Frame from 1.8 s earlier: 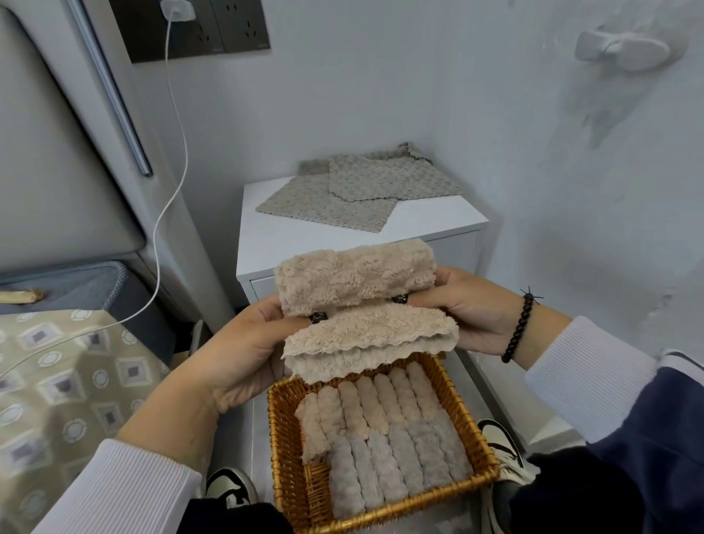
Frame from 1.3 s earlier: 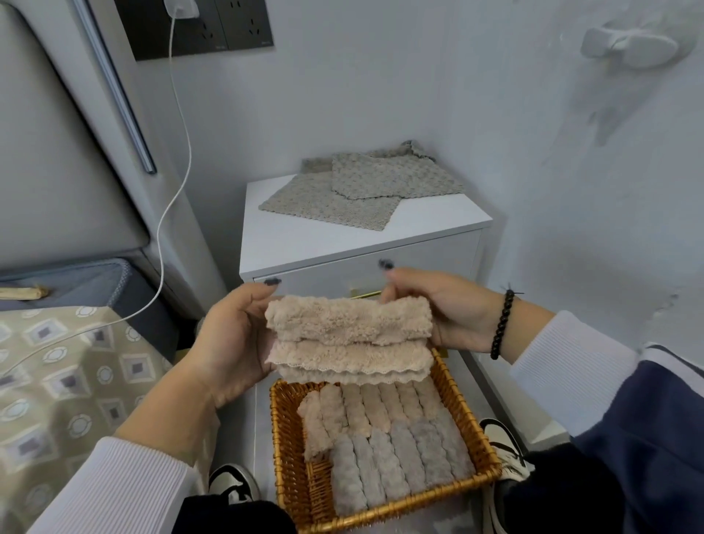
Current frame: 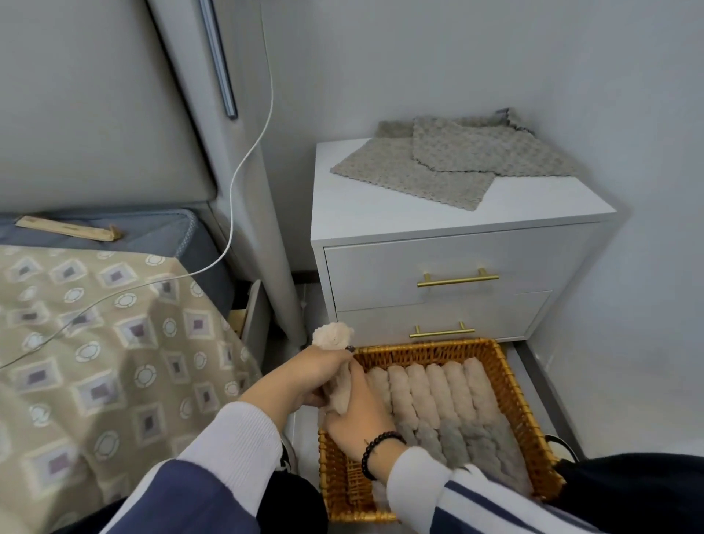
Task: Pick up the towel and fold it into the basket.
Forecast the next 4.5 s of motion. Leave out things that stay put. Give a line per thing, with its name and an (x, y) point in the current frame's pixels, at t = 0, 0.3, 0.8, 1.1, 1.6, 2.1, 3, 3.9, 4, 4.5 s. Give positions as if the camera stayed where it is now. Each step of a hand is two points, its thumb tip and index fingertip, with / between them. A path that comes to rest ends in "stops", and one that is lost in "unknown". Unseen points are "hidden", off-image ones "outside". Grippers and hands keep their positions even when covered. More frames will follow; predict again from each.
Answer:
beige fluffy towel: (337, 369) (346, 382) (341, 386) (342, 386) (346, 396) (345, 408) (347, 413) (349, 413) (346, 414) (347, 395)
left hand: (355, 354)/(345, 361) (359, 372)/(356, 373) (349, 366)/(345, 379) unknown
right hand: (328, 407)/(332, 363) (346, 421)/(351, 369) (330, 415)/(337, 397) (341, 430)/(344, 402) (346, 423)/(355, 395) (346, 434)/(344, 400) (349, 459)/(337, 434) (349, 457)/(338, 428) (354, 437)/(348, 425) (409, 382)/(407, 375)

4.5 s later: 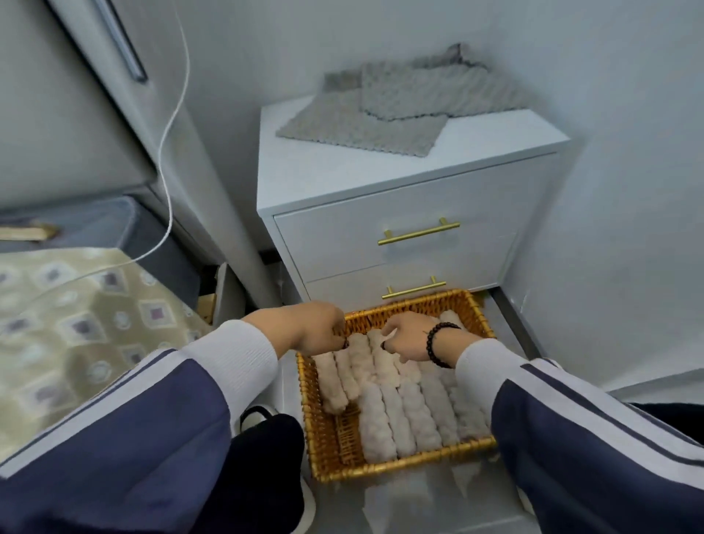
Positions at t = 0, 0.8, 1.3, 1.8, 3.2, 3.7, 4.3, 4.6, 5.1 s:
grey fluffy towel: (440, 88) (440, 88) (440, 88) (435, 87) (391, 111) (394, 197) (388, 274) (393, 282) (423, 228)
left hand: (345, 340)/(343, 326) (374, 181)/(385, 169) (364, 167)/(374, 156) (348, 158)/(364, 141) (321, 125)/(366, 156) (359, 188)/(375, 148) (351, 222)/(387, 177) (373, 205)/(379, 169) (360, 261)/(356, 250)
right hand: (380, 341)/(379, 335) (433, 166)/(421, 164) (371, 177)/(381, 152) (413, 137)/(415, 137) (396, 152)/(367, 142) (423, 172)/(395, 164) (397, 223)/(368, 164) (399, 186)/(396, 184) (463, 123)/(459, 57)

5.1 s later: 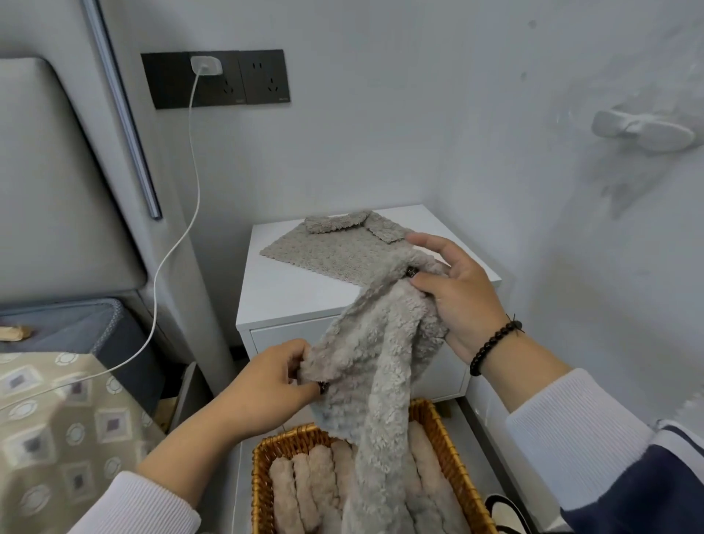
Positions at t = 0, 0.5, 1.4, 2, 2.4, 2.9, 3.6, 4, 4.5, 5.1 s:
grey fluffy towel: (380, 358) (396, 343) (363, 368) (342, 385) (345, 366) (341, 375) (334, 373) (351, 377) (372, 426) (339, 376)
left hand: (323, 386)/(321, 375) (294, 360)/(284, 369) (325, 306)/(343, 326) (316, 296)/(347, 308) (322, 309)/(339, 316) (296, 307)/(308, 312) (304, 292)/(318, 284) (330, 322)/(323, 303) (360, 344)/(353, 345) (242, 274)/(242, 291)
right hand: (408, 281)/(402, 241) (464, 263)/(470, 244) (362, 291)/(355, 288) (333, 314)/(316, 291) (379, 295)/(369, 267) (373, 300)/(381, 315) (366, 295)/(369, 288) (357, 312)/(366, 305) (347, 366)/(353, 322) (389, 372)/(390, 366)

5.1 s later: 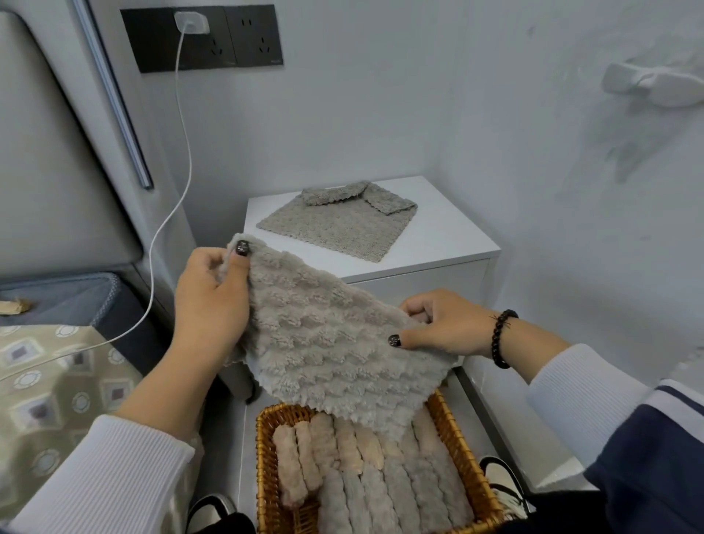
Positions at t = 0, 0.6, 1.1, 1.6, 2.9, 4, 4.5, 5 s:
grey fluffy towel: (336, 336) (349, 312) (350, 310) (341, 315) (334, 308) (341, 290) (347, 301) (348, 286)
left hand: (237, 243)/(239, 260) (249, 273)/(265, 279) (304, 268)/(319, 281) (317, 269)/(339, 276) (300, 256)/(305, 262) (304, 276)/(319, 276) (311, 297)/(320, 286) (290, 311)/(309, 272)
right hand: (387, 339)/(388, 333) (435, 263)/(450, 281) (379, 258)/(390, 266) (334, 282)/(338, 256) (342, 273)/(353, 260) (387, 265)/(364, 266) (373, 298)/(378, 287) (395, 299)/(366, 274)

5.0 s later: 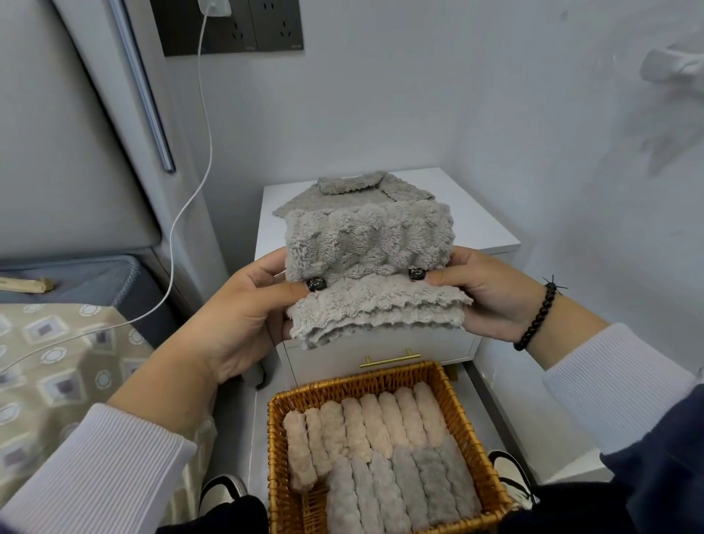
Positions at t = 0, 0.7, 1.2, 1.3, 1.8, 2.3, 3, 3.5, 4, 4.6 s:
grey fluffy towel: (372, 273) (374, 323) (377, 359) (374, 374) (338, 401) (314, 444) (314, 491) (320, 498) (316, 502) (315, 503)
left hand: (314, 295)/(334, 258) (338, 310)/(340, 306) (341, 370)/(360, 309) (339, 376)/(362, 319) (312, 401)/(293, 364) (317, 413)/(308, 408) (323, 463)/(306, 462) (325, 466)/(317, 466) (321, 455)/(308, 449) (306, 442)/(305, 436)
right hand: (419, 287)/(388, 262) (395, 303)/(409, 306) (387, 388)/(372, 332) (373, 408)/(360, 361) (331, 416)/(339, 412) (299, 461)/(301, 438) (311, 503)/(312, 493) (319, 501)/(320, 495) (319, 516)/(321, 518) (325, 512)/(324, 527)

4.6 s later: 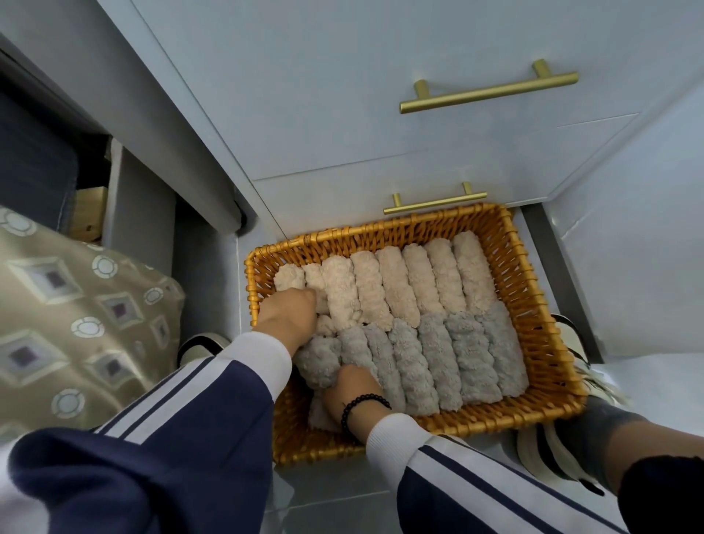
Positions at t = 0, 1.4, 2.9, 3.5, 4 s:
grey fluffy towel: (320, 377) (325, 385) (329, 365) (330, 390) (330, 390)
left hand: (305, 306)/(303, 296) (338, 358)/(322, 353) (336, 337)/(321, 354) (317, 295)/(299, 297) (388, 290)/(366, 314)
right hand: (333, 380)/(333, 393) (327, 393)/(338, 380) (334, 417)/(318, 394) (399, 331)/(383, 324) (484, 316)/(495, 315)

